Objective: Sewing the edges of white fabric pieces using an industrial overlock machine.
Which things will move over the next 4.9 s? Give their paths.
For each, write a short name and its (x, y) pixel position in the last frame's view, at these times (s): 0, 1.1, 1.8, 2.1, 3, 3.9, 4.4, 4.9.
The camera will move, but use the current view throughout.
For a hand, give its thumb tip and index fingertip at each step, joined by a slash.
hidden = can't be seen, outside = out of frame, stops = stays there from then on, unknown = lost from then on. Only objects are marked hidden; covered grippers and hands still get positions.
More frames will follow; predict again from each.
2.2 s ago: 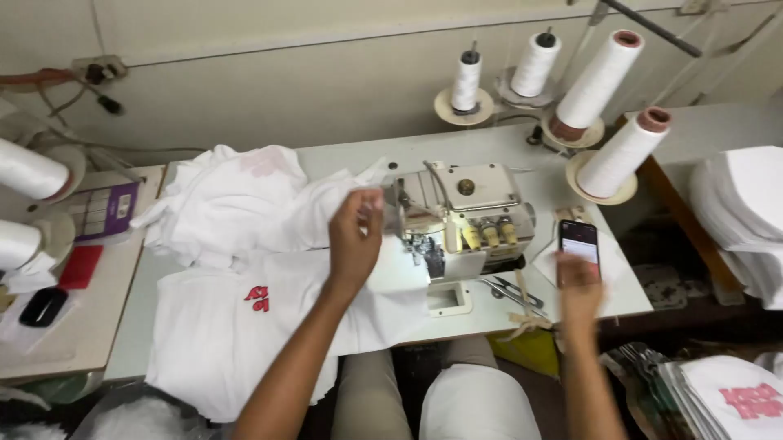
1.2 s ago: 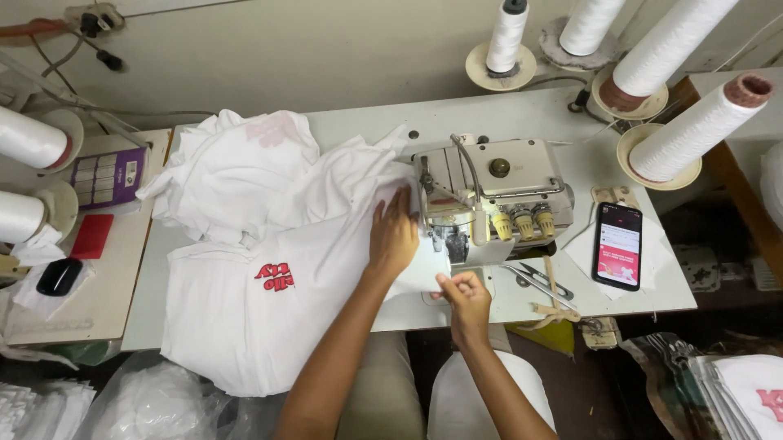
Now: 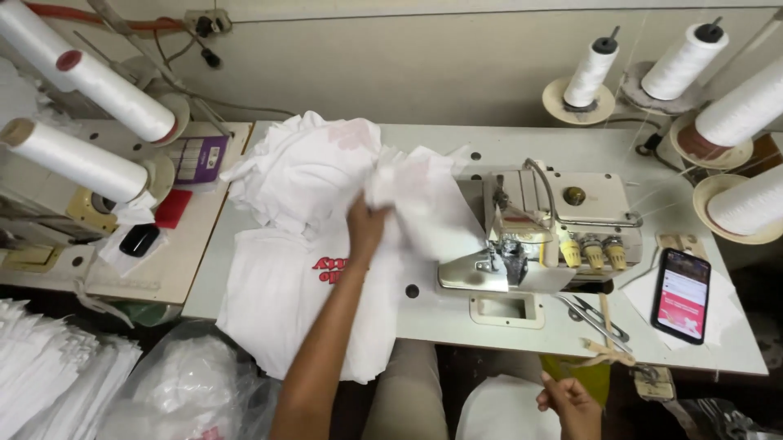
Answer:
white two-layer fabric piece with pink print showing through: (422, 208) (423, 180) stops
white Hello Kitty printed fabric panel: (306, 299) (298, 304) (410, 331) (426, 326) (440, 330) stops
plain white fabric panel: (508, 412) (508, 412) (508, 412) (508, 412) outside outside outside outside
left hand: (390, 207)/(381, 190) (290, 286)/(291, 288) (478, 281)/(479, 254) (482, 332)/(477, 327) outside (536, 410)/(538, 409) (468, 370)/(478, 368) (491, 383)/(500, 383)
right hand: (543, 377)/(552, 397) (344, 328)/(342, 324) (482, 369)/(480, 373) (506, 389)/(502, 385) outside outside/(508, 426) (584, 438)/(568, 414) outside/(669, 439)

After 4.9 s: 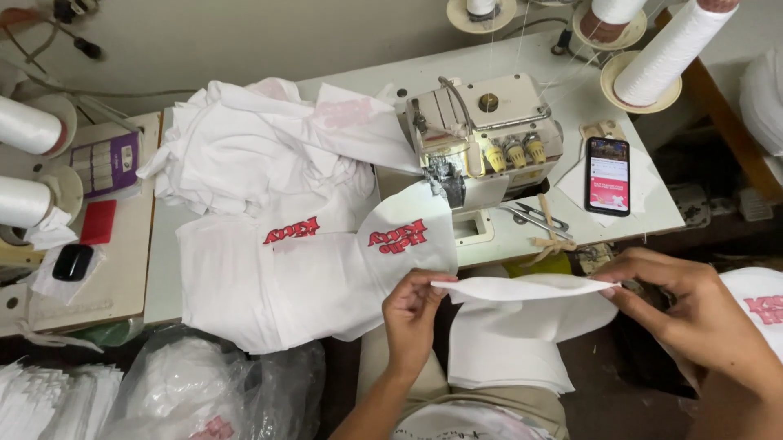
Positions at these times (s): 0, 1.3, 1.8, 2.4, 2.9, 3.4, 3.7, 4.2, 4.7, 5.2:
white Hello Kitty printed fabric panel: (389, 254) (389, 272) (399, 307) (398, 288) (406, 271) (400, 249) (407, 250) (396, 224) (372, 225) (374, 202)
plain white fabric panel: (529, 303) (395, 263) (409, 307) (394, 287) (406, 263) (407, 239) (414, 240) (403, 213) (378, 218) (377, 195)
left hand: (441, 283)/(449, 281) (432, 197)/(422, 199) (337, 228)/(340, 231) (350, 256)/(351, 248) (361, 170)/(364, 171) (428, 199)/(427, 199) (447, 209)/(444, 190) (395, 168)/(386, 149) (403, 213)/(400, 187) (419, 181)/(411, 155)
right hand: (608, 289)/(597, 285) (437, 268)/(438, 267) (483, 321)/(480, 312) (503, 298)/(500, 296) (483, 308)/(494, 286) (434, 242)/(438, 233) (468, 232)/(467, 227) (444, 230)/(446, 232) (438, 259)/(439, 261) (442, 230)/(445, 235)

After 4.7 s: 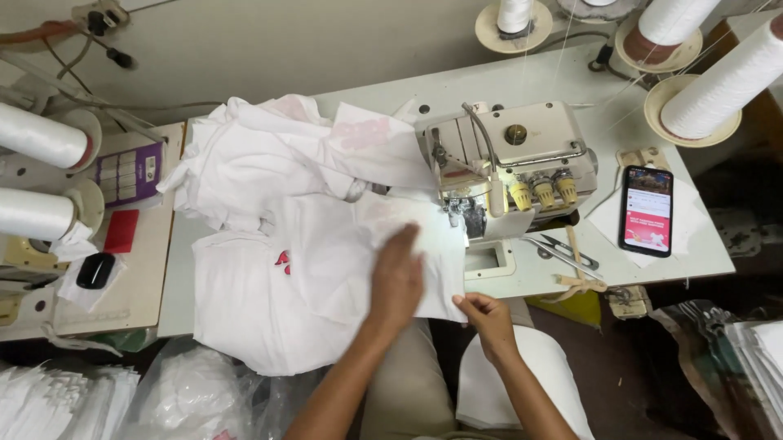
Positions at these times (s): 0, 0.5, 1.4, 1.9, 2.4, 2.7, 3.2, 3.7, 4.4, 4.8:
white two-layer fabric piece with pink print showing through: (371, 144) (371, 144) (354, 129) (342, 98) (253, 134) (252, 133) (237, 127) stops
white Hello Kitty printed fabric panel: (385, 263) (389, 236) (385, 200) (389, 194) (379, 210) (379, 213) (378, 206) (365, 167) (378, 167) (378, 167)
plain white fabric panel: (391, 260) (392, 233) (388, 197) (392, 191) (381, 206) (382, 209) (381, 203) (370, 170) (382, 170) (382, 170)
left hand: (419, 254)/(416, 227) (438, 216)/(431, 188) (373, 133)/(329, 93) (345, 78)/(315, 60) (269, 126)/(235, 108) (287, 132)/(243, 108) (282, 158)/(273, 123) (351, 170)/(347, 158) (329, 247)/(314, 231) (361, 250)/(350, 245)
right hand: (455, 298)/(456, 299) (461, 268)/(463, 273) (477, 254)/(488, 276) (481, 254)/(489, 273) (481, 252)/(488, 273) (482, 255)/(486, 275) (479, 253)/(487, 274) (479, 275)/(479, 277) unknown

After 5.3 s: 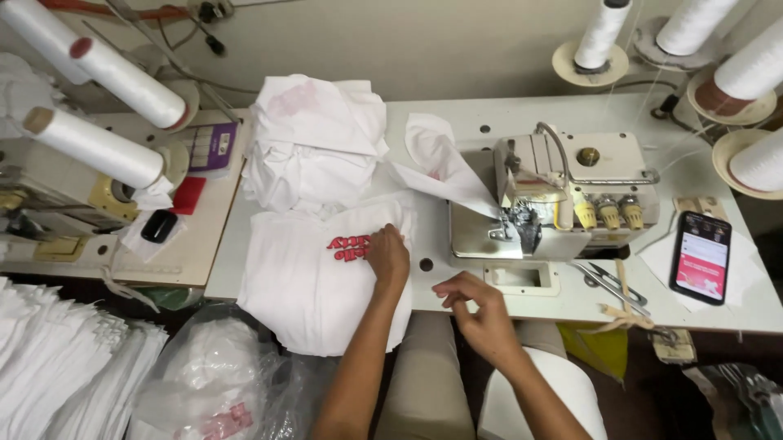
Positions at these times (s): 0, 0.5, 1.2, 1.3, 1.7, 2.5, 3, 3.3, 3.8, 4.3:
white Hello Kitty printed fabric panel: (324, 271) (328, 273) (430, 312) (435, 307) (436, 287) (442, 291) (442, 291) (442, 291) (447, 306) (461, 370)
plain white fabric panel: (541, 397) (541, 397) (541, 397) (541, 397) (541, 397) (538, 405) (528, 406) (471, 352) (451, 304) (465, 367)
left hand: (395, 239)/(395, 240) (376, 241)/(377, 239) (477, 248)/(483, 242) (478, 251)/(486, 237) (487, 274)/(489, 258) (496, 397)/(503, 397) (464, 336)/(466, 337) (502, 228)/(493, 233) (488, 234)/(484, 239) (374, 286)/(370, 283)
right hand: (459, 299)/(434, 293) (393, 294)/(402, 261) (486, 342)/(480, 345) (499, 349)/(503, 362) (548, 353)/(536, 349) (531, 432)/(534, 423) (569, 437)/outside (515, 386)/(551, 412) (501, 309)/(501, 318) (558, 376)/(554, 367)

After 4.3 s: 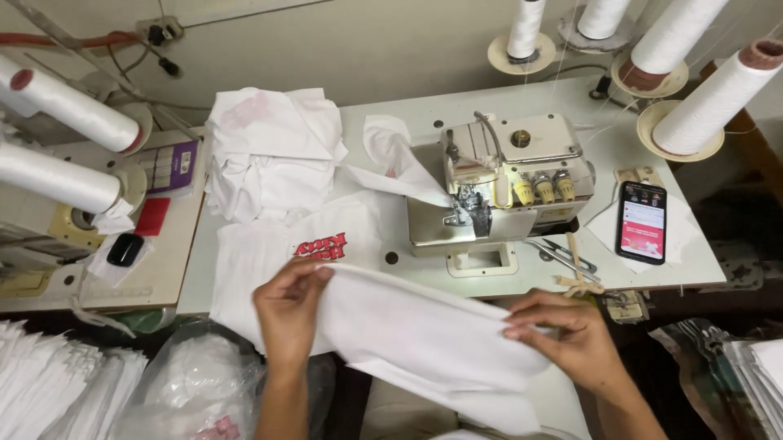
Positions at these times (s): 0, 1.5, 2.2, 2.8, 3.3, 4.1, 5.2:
white Hello Kitty printed fabric panel: (422, 342) (413, 267) (420, 247) (406, 233) (401, 197) (393, 157) (382, 157)
plain white fabric panel: (428, 340) (419, 264) (426, 245) (412, 232) (405, 196) (398, 156) (387, 157)
white Hello Kitty printed fabric panel: (275, 269) (275, 269) (275, 269) (275, 269) (275, 269) (275, 269) (296, 272)
left hand: (330, 271)/(325, 268) (462, 235)/(462, 218) (429, 240)/(404, 223) (458, 228)/(445, 198) (436, 168)/(424, 145) (336, 154)/(321, 137) (357, 219)/(355, 222)
right hand: (509, 335)/(505, 327) (481, 268)/(479, 264) (459, 248)/(463, 249) (468, 284)/(466, 287) (464, 232)/(465, 251) (482, 294)/(493, 322) (368, 285)/(381, 254)

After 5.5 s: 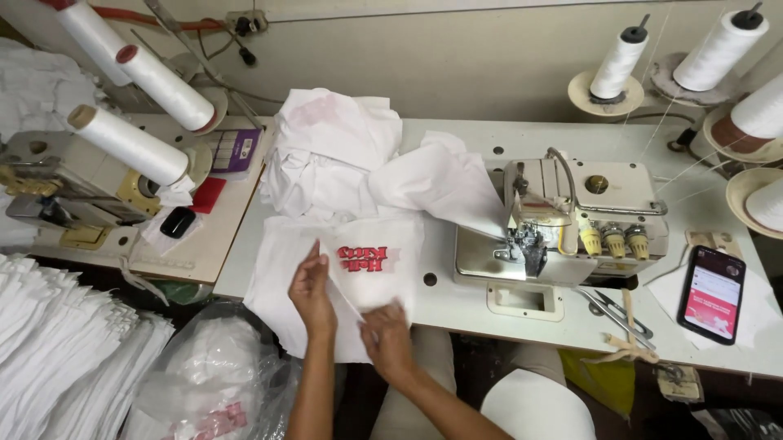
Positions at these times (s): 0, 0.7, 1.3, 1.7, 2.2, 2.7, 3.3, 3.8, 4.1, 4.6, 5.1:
white Hello Kitty printed fabric panel: (330, 284) (452, 322) (447, 313) (447, 313) (447, 313) (447, 313) (447, 336) (468, 378) (495, 362) (577, 393) (481, 346)
plain white fabric panel: (536, 406) (536, 406) (536, 406) (559, 434) (573, 423) (495, 349) (474, 334) (504, 396) (520, 376) (588, 402) (503, 345)
left hand: (326, 258)/(325, 262) (505, 266)/(504, 238) outside (488, 435)/(505, 431) (490, 355)/(499, 358) (513, 241)/(502, 247) (476, 280)/(483, 279) (398, 277)/(399, 280) (417, 288)/(417, 282) (451, 304)/(456, 299) (483, 216)/(487, 218)
right hand: (362, 323)/(361, 330) (520, 358)/(514, 364) (571, 436)/(568, 429) outside outside (535, 363)/(530, 366) (516, 367)/(508, 364) (593, 438)/(594, 429) (638, 438)/(641, 432) outside (568, 403)/(575, 392)

